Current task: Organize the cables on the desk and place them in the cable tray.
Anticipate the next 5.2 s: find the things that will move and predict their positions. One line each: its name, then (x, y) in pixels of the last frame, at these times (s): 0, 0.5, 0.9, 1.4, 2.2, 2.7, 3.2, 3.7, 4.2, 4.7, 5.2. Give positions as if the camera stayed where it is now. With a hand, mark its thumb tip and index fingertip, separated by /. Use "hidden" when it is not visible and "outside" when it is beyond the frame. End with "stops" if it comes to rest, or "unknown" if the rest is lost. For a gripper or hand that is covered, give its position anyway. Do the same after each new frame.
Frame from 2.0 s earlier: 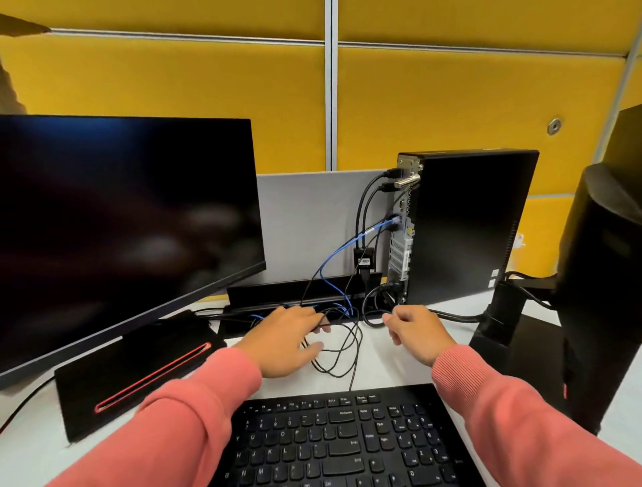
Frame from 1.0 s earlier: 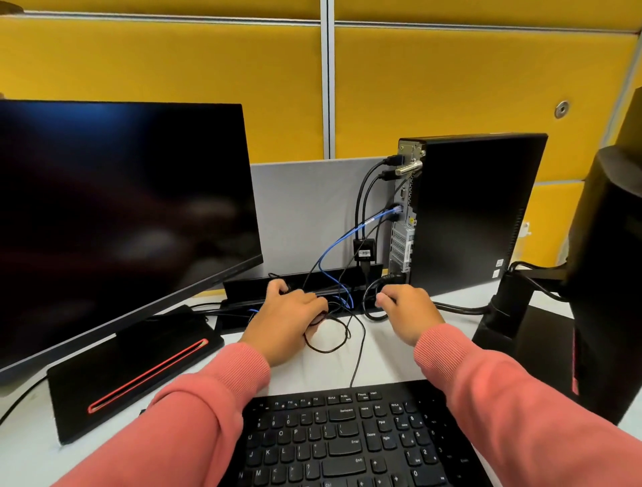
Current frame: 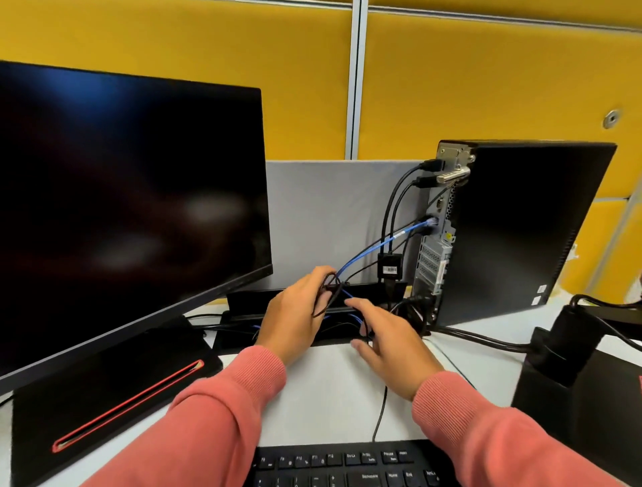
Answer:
bundle of thin black cables: (333, 296) (342, 328) (333, 327) (328, 323) (331, 330) (332, 326) (337, 326) (323, 323) (310, 324) (316, 325) (337, 321)
left hand: (328, 293)/(335, 275) (328, 331)/(345, 312) (329, 328)/(342, 302) (318, 324)/(316, 290) (308, 328)/(318, 317) (321, 318)/(321, 312) (332, 333)/(343, 325) (302, 305)/(300, 305) (291, 309)/(294, 305) (308, 313)/(308, 306) (326, 326)/(337, 325)
right hand: (354, 339)/(343, 301) (352, 317)/(349, 305) (343, 327)/(339, 326) (363, 320)/(352, 319) (339, 344)/(334, 328) (348, 324)/(354, 322) (346, 331)/(343, 322) (340, 327)/(346, 334) (326, 312)/(343, 329) (332, 327)/(341, 335) (368, 310)/(361, 309)

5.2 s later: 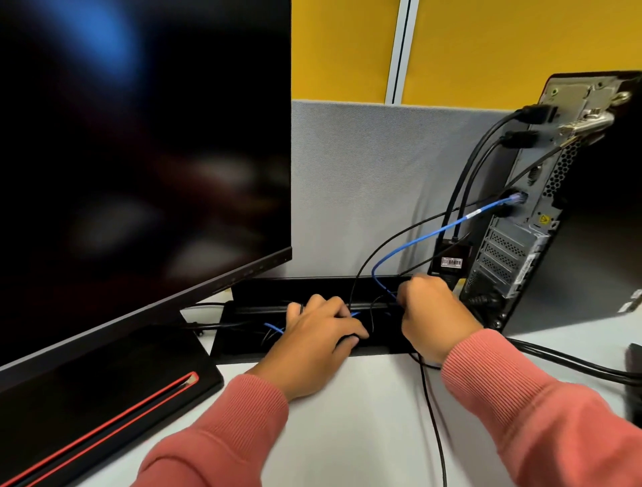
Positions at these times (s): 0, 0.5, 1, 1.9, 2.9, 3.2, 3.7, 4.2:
bundle of thin black cables: (373, 323) (373, 320) (362, 328) (353, 333) (336, 331) (341, 331) (361, 336) (384, 376)
left hand: (359, 331)/(372, 329) (358, 346)/(363, 334) (350, 343)/(349, 322) (319, 335)/(351, 337) (311, 319)/(317, 326) (320, 314)/(318, 320) (337, 329)/(339, 335) outside/(360, 464)
right hand: (416, 312)/(405, 310) (405, 303)/(395, 304) (403, 323)/(388, 330) (382, 340)/(344, 332) (380, 342)/(352, 340) (390, 328)/(361, 318) (410, 342)/(374, 324) outside/(532, 455)

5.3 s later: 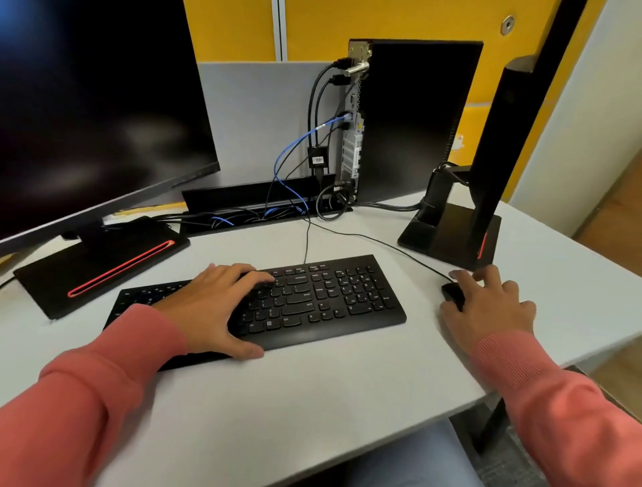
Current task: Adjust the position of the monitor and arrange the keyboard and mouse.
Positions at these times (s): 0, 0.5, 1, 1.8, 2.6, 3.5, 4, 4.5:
black monitor with red-trimmed stand: (512, 136) (512, 136) (514, 105) (469, 82) (466, 81) (415, 129) stops
black wired mouse: (461, 301) (455, 315) (455, 315) (455, 315) hidden (454, 314) (430, 284) (432, 282)
left hand: (262, 352)/(274, 277) (286, 303)/(288, 224) (471, 139)/(463, 120) (349, 122)/(353, 77) (313, 186)/(308, 139) (208, 354)/(194, 299) (225, 336)/(210, 285) (289, 309)/(278, 278)
right hand: (447, 300)/(454, 276) (461, 265)/(469, 265) (481, 205)/(463, 208) (385, 183)/(386, 191) (348, 173)/(362, 188) (437, 326)/(429, 289) (418, 292)/(419, 275) (421, 292)/(419, 274)

